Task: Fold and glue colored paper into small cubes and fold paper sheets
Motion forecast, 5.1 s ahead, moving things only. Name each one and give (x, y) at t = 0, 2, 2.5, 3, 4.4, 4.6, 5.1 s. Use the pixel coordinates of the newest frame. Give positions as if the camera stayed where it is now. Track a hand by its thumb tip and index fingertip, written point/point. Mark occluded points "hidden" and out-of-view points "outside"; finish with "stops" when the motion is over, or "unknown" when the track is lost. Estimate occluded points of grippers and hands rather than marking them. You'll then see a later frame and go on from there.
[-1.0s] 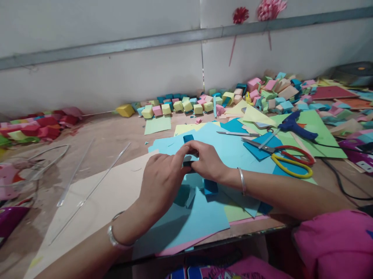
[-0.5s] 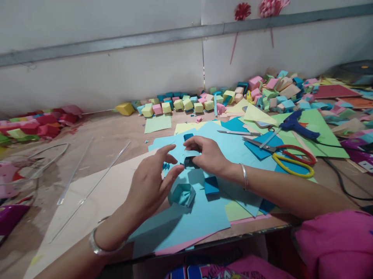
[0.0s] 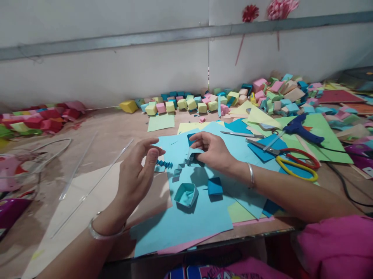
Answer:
blue hot glue gun: (300, 127) (300, 127) (293, 127) (334, 101) (202, 161) (203, 160) (206, 163)
light blue paper box with zigzag tail: (191, 158) (179, 166) stops
dark teal accordion paper strip: (164, 164) (164, 164) (155, 164) (135, 159) (147, 175) (149, 174) (150, 176)
left hand: (157, 148)/(159, 141) (145, 150)/(156, 142) (165, 162)/(169, 160) (156, 150)/(158, 146) (167, 161)/(169, 166) stops
right hand: (197, 157)/(190, 142) (296, 114)/(301, 117) (303, 136)/(302, 137) (322, 113)/(334, 115) (209, 171)/(213, 171) (208, 171)/(213, 171) (211, 173)/(214, 173)

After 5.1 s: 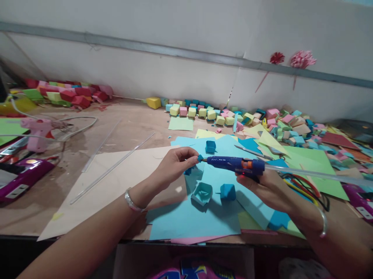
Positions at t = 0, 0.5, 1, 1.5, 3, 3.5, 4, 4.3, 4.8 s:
blue hot glue gun: (238, 164) (237, 165) (304, 131) hidden (318, 164) stops
dark teal accordion paper strip: (194, 164) (195, 164) (194, 156) (205, 136) (203, 176) (197, 187) (205, 193) (209, 190) hidden
light blue open paper box: (202, 194) (202, 194) (202, 194) (202, 194) (204, 194) (200, 198) (205, 201) (206, 202) (209, 199)
left hand: (202, 159)/(200, 162) (202, 159)/(200, 163) (197, 154)/(195, 155) (205, 134)/(204, 135) (205, 180)/(209, 168) (196, 185)/(199, 189) (200, 186)/(199, 195) (198, 185)/(199, 193) (196, 187)/(201, 196)
right hand: (237, 175)/(236, 176) (237, 176)/(238, 179) (298, 145)/(295, 137) (304, 150)/(299, 144) (206, 186)/(208, 180) (205, 194)/(204, 196) (219, 188)/(209, 193) (214, 197)/(213, 201) (210, 200)/(207, 201)

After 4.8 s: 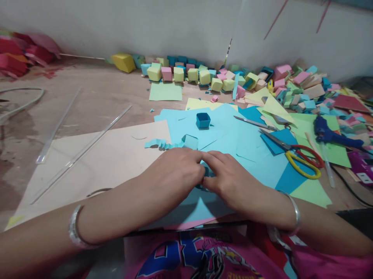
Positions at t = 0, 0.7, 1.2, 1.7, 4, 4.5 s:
blue hot glue gun: (328, 133) (328, 133) (328, 133) (328, 133) hidden outside
dark teal accordion paper strip: hidden hidden (192, 169) (196, 164) (200, 166) (202, 161)
light blue open paper box: (204, 178) (203, 184) (200, 181) (197, 183) (191, 176) (191, 176)
left hand: (187, 171)/(193, 181) (196, 173)/(191, 181) (188, 177)/(182, 167) (169, 154)/(168, 156) (198, 156)/(190, 158) (206, 161)/(206, 147)

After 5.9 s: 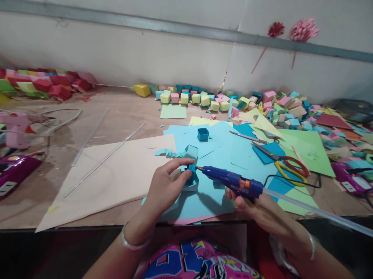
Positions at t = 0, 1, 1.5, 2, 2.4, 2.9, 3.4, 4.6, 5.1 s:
blue hot glue gun: (233, 181) (253, 177) (265, 174) (319, 136) (308, 148) stops
light blue open paper box: (191, 181) (191, 181) (191, 181) (191, 181) (191, 181) (191, 181) (192, 180) hidden (174, 178)
dark teal paper box lid: (219, 184) (219, 184) (219, 184) (219, 184) (219, 184) (212, 163) (203, 168) (189, 174) (188, 177)
left hand: (192, 170)/(195, 163) (191, 172)/(197, 165) (190, 171)/(193, 163) (191, 171)/(193, 169) (191, 167)/(193, 169) (193, 172)/(190, 167) (193, 173)/(193, 172) (190, 173)/(181, 148) (187, 173)/(181, 152)

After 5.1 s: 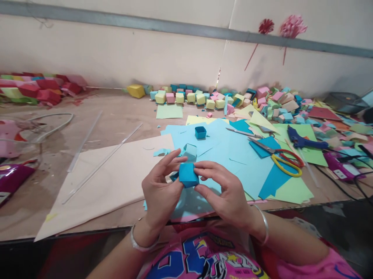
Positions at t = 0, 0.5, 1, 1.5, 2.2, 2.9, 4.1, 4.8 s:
dark teal accordion paper strip: hidden hidden hidden hidden hidden hidden (195, 180) (202, 186)
light blue open paper box: (174, 177) (172, 179) (170, 183) (171, 183) (171, 183) (180, 181) (192, 187) (196, 189)
dark teal paper box lid: (188, 174) (187, 177) (189, 177) (191, 177) (190, 182) (199, 181) (208, 175) (213, 179)
left hand: (187, 171)/(180, 151) (184, 173)/(177, 155) (184, 175)/(182, 167) (185, 173)/(184, 165) (192, 174)/(197, 169) (198, 174)/(202, 168) (193, 188)/(200, 165) (200, 186)/(204, 183)
right hand: (197, 188)/(192, 171) (198, 189)/(191, 170) (198, 189)/(193, 169) (200, 189)/(195, 169) (214, 188)/(196, 174) (209, 190)/(207, 161) (210, 184)/(214, 166) (216, 185)/(216, 170)

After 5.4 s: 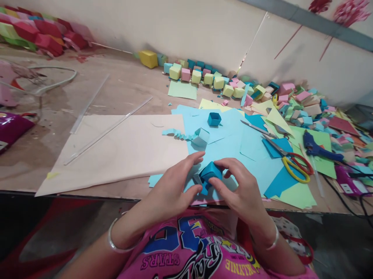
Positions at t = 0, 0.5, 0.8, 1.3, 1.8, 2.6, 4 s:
light blue open paper box: (197, 179) (197, 177) (205, 183) (205, 183) (206, 188) (206, 182) (209, 184)
dark teal paper box lid: (211, 173) (211, 172) (214, 173) (217, 180) stops
left hand: (199, 184)/(207, 156) (204, 182)/(207, 159) (208, 179)/(214, 167) (207, 180)/(214, 172) (209, 195)/(214, 164) (209, 187)/(210, 171) (212, 188)/(208, 185)
right hand: (213, 179)/(214, 166) (215, 177)/(216, 166) (218, 177)/(218, 167) (220, 187)/(221, 173) (215, 185)/(219, 173) (218, 183)/(222, 177) (220, 188)/(218, 186)

